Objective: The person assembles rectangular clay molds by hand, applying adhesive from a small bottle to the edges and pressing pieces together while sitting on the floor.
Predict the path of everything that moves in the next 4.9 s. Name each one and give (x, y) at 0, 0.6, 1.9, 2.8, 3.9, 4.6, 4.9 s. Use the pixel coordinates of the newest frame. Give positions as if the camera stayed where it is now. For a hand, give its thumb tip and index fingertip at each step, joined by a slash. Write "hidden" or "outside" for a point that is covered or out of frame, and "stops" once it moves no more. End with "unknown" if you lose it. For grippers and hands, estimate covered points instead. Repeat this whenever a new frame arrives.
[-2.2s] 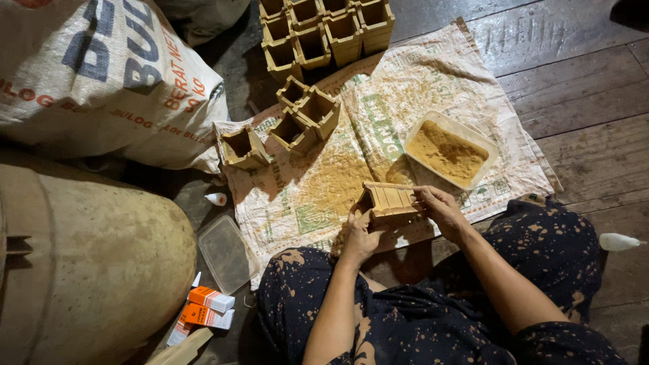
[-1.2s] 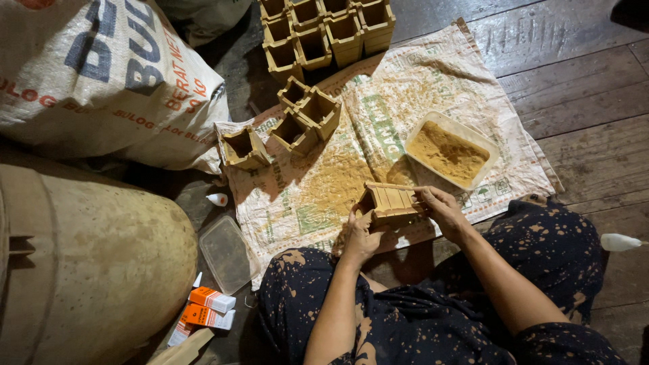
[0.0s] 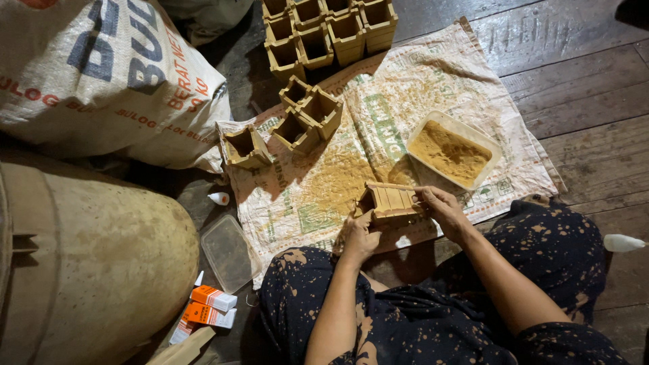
square wooden box mold: (390, 203) (391, 204) (382, 202) (384, 214) (349, 199) (364, 202) (365, 203)
left hand: (384, 229)/(380, 217) (385, 226)/(384, 225) (378, 211)/(371, 208) (358, 208)/(374, 211) (354, 214)/(349, 195) (378, 223)/(334, 183) (383, 223)/(345, 183)
right hand: (425, 189)/(412, 191) (420, 195)/(412, 190) (413, 206)/(407, 187) (410, 198)/(404, 181) (448, 173)/(450, 170) (448, 174)/(448, 177) (449, 168)/(448, 165)

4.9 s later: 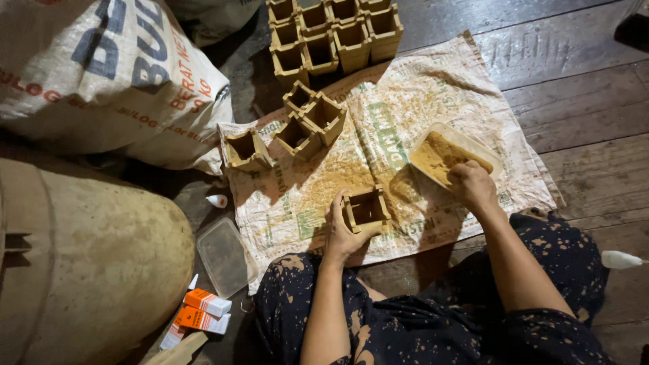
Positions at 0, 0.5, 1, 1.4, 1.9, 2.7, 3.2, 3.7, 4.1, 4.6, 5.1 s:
square wooden box mold: (366, 210) (367, 211) (371, 209) (371, 212) (372, 214) (371, 213) (381, 215) (374, 215) (375, 214) (379, 213) (381, 214)
left hand: (384, 231)/(347, 189) (384, 229)/(348, 185) (385, 231)/(352, 186) (389, 230)/(355, 187) (387, 232)/(355, 188) (377, 236)/(352, 190) (381, 230)/(363, 194) stops
right hand: (450, 178)/(448, 174) (418, 187)/(419, 181) (388, 194)/(387, 192) (386, 195)/(389, 196) (387, 195)/(386, 191) (450, 176)/(458, 177) (397, 191)/(396, 188) (374, 201)/(374, 202) (377, 208)/(369, 204) (446, 171)/(449, 173) (431, 178)/(436, 182)

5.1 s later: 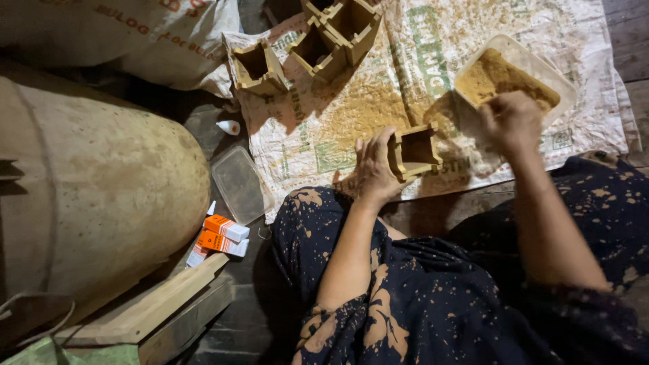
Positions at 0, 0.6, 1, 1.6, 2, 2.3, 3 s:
square wooden box mold: (415, 152) (405, 152) (409, 147) (407, 148) (402, 146) (396, 144) (394, 140)
left hand: (421, 173)/(393, 128) (418, 168)/(398, 127) (412, 165)/(394, 127) (410, 168)/(390, 126) (409, 168)/(379, 124) (405, 167)/(371, 121) (407, 169)/(370, 120)
right hand: (479, 110)/(484, 115) (408, 134)/(407, 137) (414, 149)/(403, 143) (407, 153)/(393, 141) (513, 99)/(508, 118) (509, 104)/(517, 122) (422, 155)/(424, 156)

